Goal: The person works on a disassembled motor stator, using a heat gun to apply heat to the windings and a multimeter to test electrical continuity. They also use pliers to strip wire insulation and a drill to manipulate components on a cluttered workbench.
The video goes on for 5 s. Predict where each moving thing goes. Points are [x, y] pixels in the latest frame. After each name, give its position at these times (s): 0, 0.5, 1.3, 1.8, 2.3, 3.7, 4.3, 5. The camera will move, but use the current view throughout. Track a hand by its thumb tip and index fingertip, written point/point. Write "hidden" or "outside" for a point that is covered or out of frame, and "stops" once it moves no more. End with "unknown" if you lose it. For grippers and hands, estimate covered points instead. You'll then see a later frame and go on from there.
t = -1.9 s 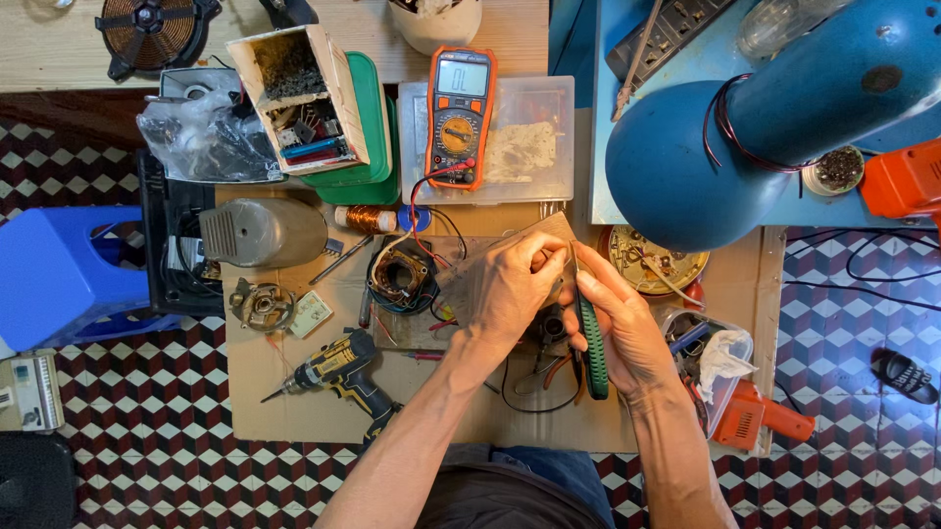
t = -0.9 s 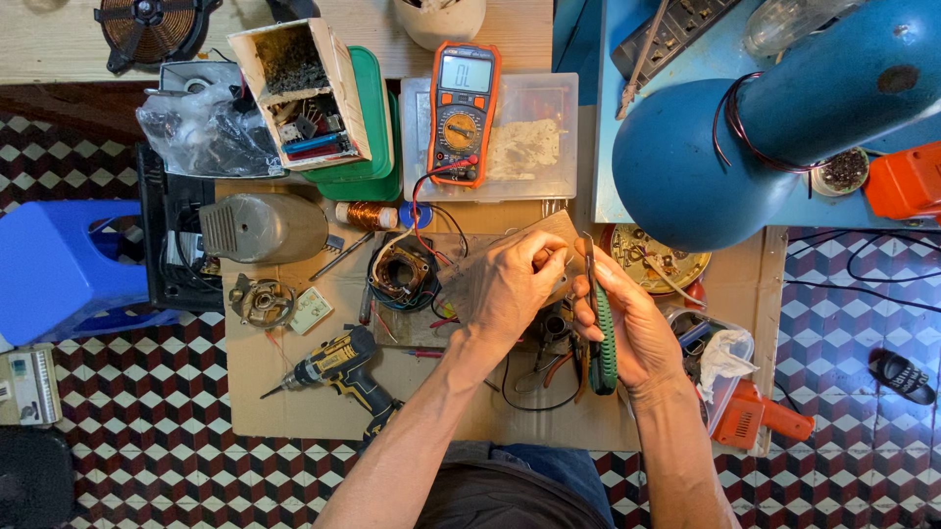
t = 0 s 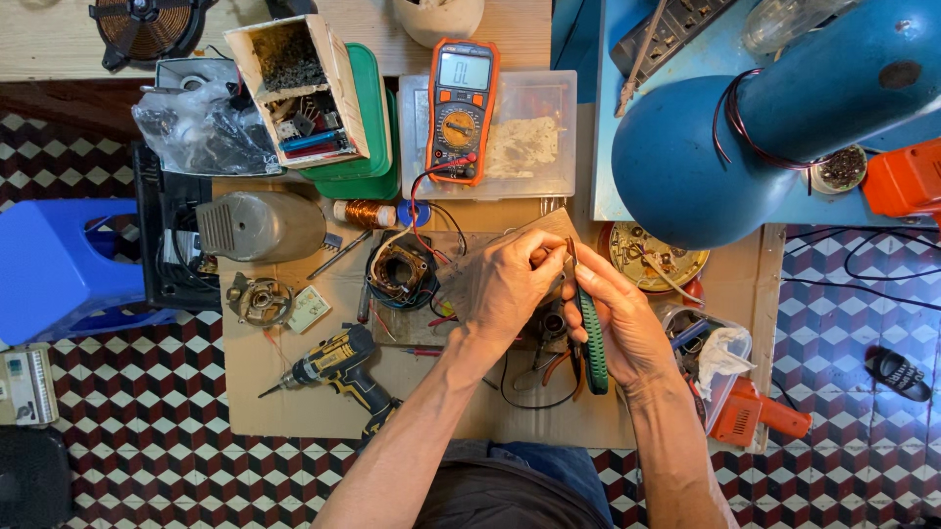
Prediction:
green utility knife: [591, 328] [598, 328] [618, 326] [627, 320] [604, 330] [582, 334] [607, 338] [623, 341]
right hand: [585, 272]/[569, 243] [594, 270]/[569, 247] [610, 279]/[591, 248] [629, 271]/[601, 247] [615, 272]/[586, 252] [581, 272]/[560, 248] [616, 275]/[591, 249] [634, 280]/[599, 255]

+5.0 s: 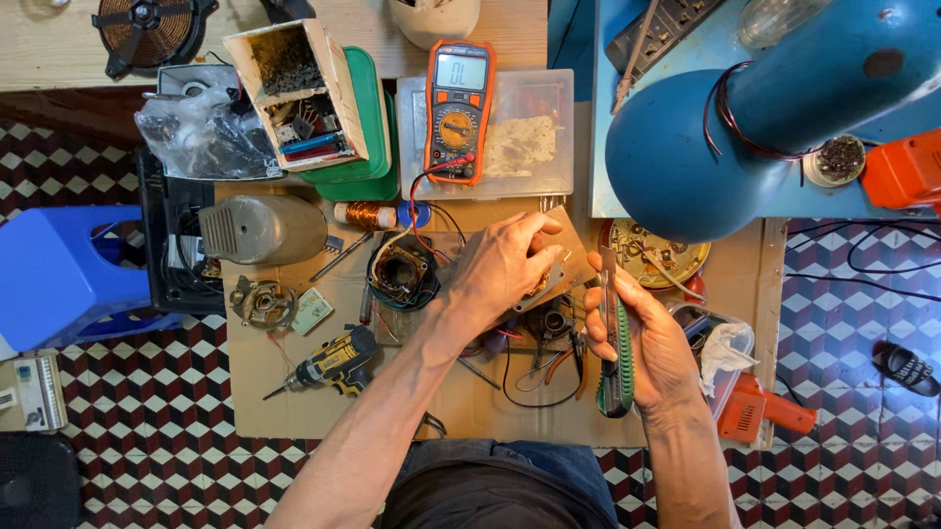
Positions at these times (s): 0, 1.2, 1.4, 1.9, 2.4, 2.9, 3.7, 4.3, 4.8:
green utility knife: [617, 341] [621, 345] [622, 345] [611, 338] [601, 335] [584, 338] [575, 340] [584, 335] [585, 326]
left hand: [559, 251]/[551, 228] [563, 248]/[552, 231] [553, 237]/[549, 238] [558, 239]/[553, 234] [556, 242]/[550, 237] [555, 249]/[547, 246] stops
right hand: [627, 281]/[594, 256] [631, 284]/[597, 259] [633, 284]/[600, 258] [625, 274]/[594, 253] [610, 272]/[582, 249] [589, 271]/[564, 248] [571, 274]/[558, 247] [582, 267]/[559, 246] [584, 269]/[560, 239]

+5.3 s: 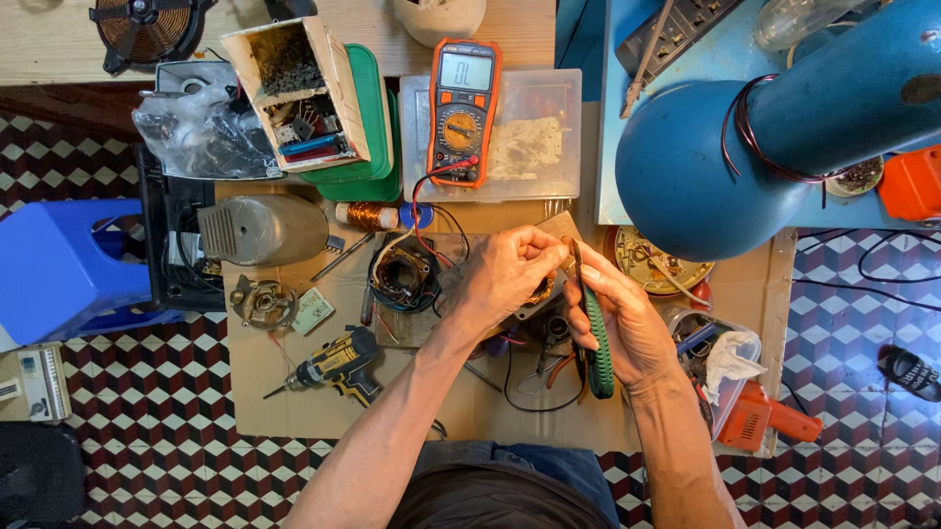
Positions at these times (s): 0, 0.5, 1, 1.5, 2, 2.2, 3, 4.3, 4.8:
green utility knife: [595, 331] [615, 328] [591, 347] [591, 347] [603, 343] [611, 339] [638, 374] [591, 350] [592, 351]
left hand: [564, 251]/[557, 253] [561, 249]/[557, 250] [562, 260]/[556, 252] [561, 265]/[553, 259] [562, 263]/[554, 259] [560, 266]/[554, 260] [564, 247]/[559, 247] [562, 273]/[557, 267] [564, 268]/[557, 266]
right hand: [591, 271]/[568, 240] [616, 265]/[587, 237] [583, 282]/[569, 252] [582, 280]/[569, 253] [593, 277]/[570, 249] [605, 272]/[581, 245] [641, 306]/[615, 284] [584, 279]/[568, 253] [585, 278]/[570, 254]

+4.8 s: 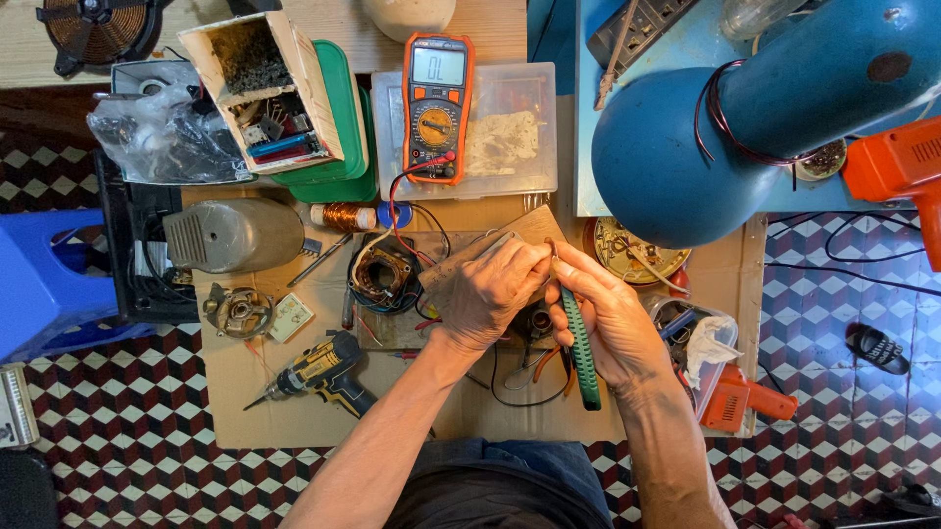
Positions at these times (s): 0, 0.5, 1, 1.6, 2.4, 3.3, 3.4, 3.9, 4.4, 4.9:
green utility knife: [578, 339] [584, 339] [603, 332] [607, 334] [700, 370] [658, 346] stops
orange soldering gun: [900, 165] [900, 165] [900, 165] [900, 165] [900, 165] outside outside outside [896, 239] [891, 243]
left hand: [546, 258]/[539, 256] [544, 258]/[537, 256] [541, 256]/[536, 253] [543, 236]/[536, 232] [559, 246]/[551, 238] [551, 239]/[543, 231] [552, 231]/[543, 223] [545, 221]/[536, 215] [549, 220]/[541, 213] [552, 222]/[543, 218]
right hand: [568, 266]/[552, 244] [569, 270]/[552, 245] [591, 261]/[569, 237] [610, 270]/[581, 246] [699, 375]/[740, 351] outside outside [881, 232]/[867, 239] [839, 232]/[833, 244] [833, 236]/[828, 249]

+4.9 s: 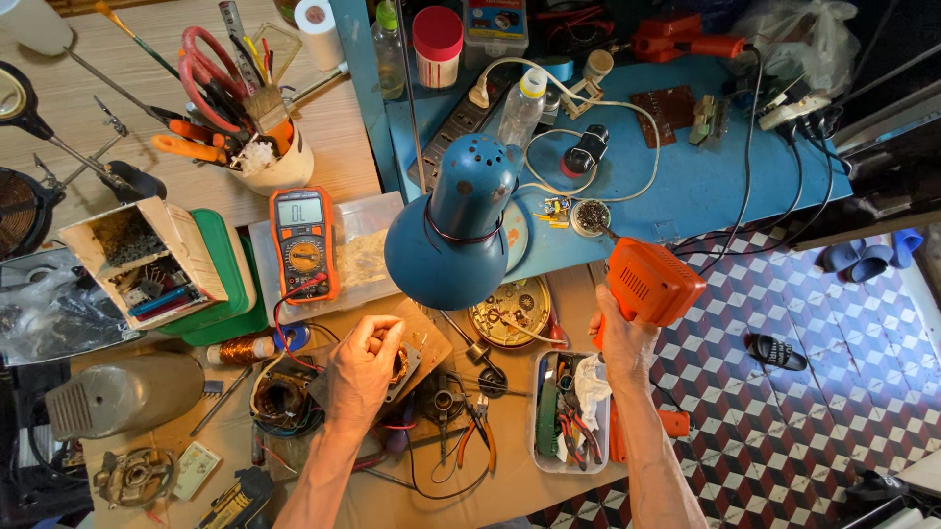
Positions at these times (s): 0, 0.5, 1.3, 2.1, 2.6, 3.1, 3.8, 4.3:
orange soldering gun: [651, 285] [648, 343] [510, 361] [509, 359] [503, 353] [520, 359] [571, 378] [579, 382]
left hand: [401, 327]/[396, 326] [403, 325]/[397, 323] [399, 328]/[391, 328] [401, 328]/[392, 330] [402, 330]/[394, 329] [393, 342]/[383, 327] [445, 328]/[440, 311] [457, 326]/[452, 311]
right hand: [602, 290]/[605, 299] [581, 350]/[593, 338] [455, 389]/[462, 379] [454, 388]/[465, 375] [451, 376]/[460, 370] [465, 382]/[467, 380] [508, 399]/[512, 393] [516, 403]/[517, 398]

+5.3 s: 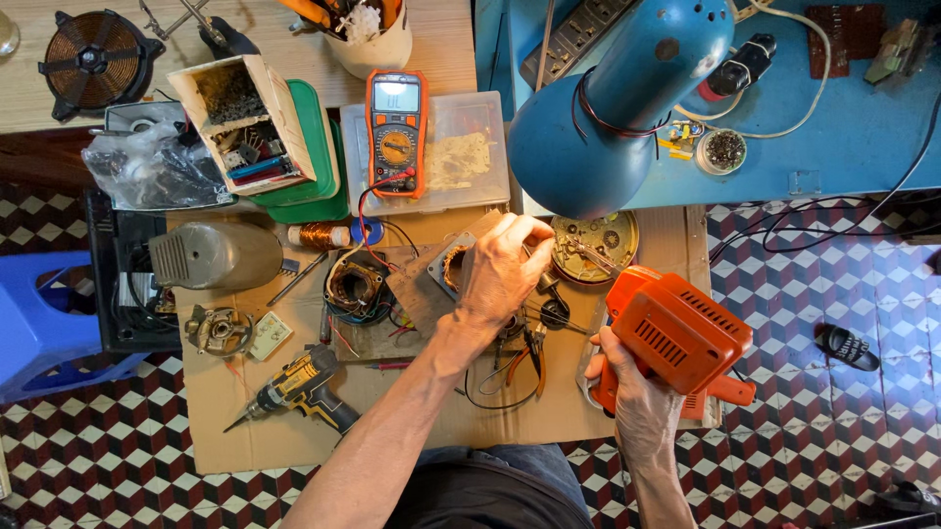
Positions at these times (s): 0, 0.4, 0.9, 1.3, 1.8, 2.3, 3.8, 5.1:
orange soldering gun: [673, 332] [672, 334] [671, 331] [677, 332] [723, 331] [830, 252] [822, 231] [620, 322]
left hand: [551, 242]/[547, 233] [555, 243]/[553, 237] [557, 243]/[553, 238] [546, 233]/[540, 230] [476, 203]/[476, 199] [415, 252]/[405, 255] [514, 326]/[512, 330] [483, 258]/[471, 239]
right hand: [608, 339]/[616, 329] [605, 339]/[610, 333] [604, 339]/[610, 332] [611, 340]/[617, 333] [653, 331]/[662, 320] [753, 243]/[753, 249] [760, 223]/[756, 228] [559, 337]/[566, 330]

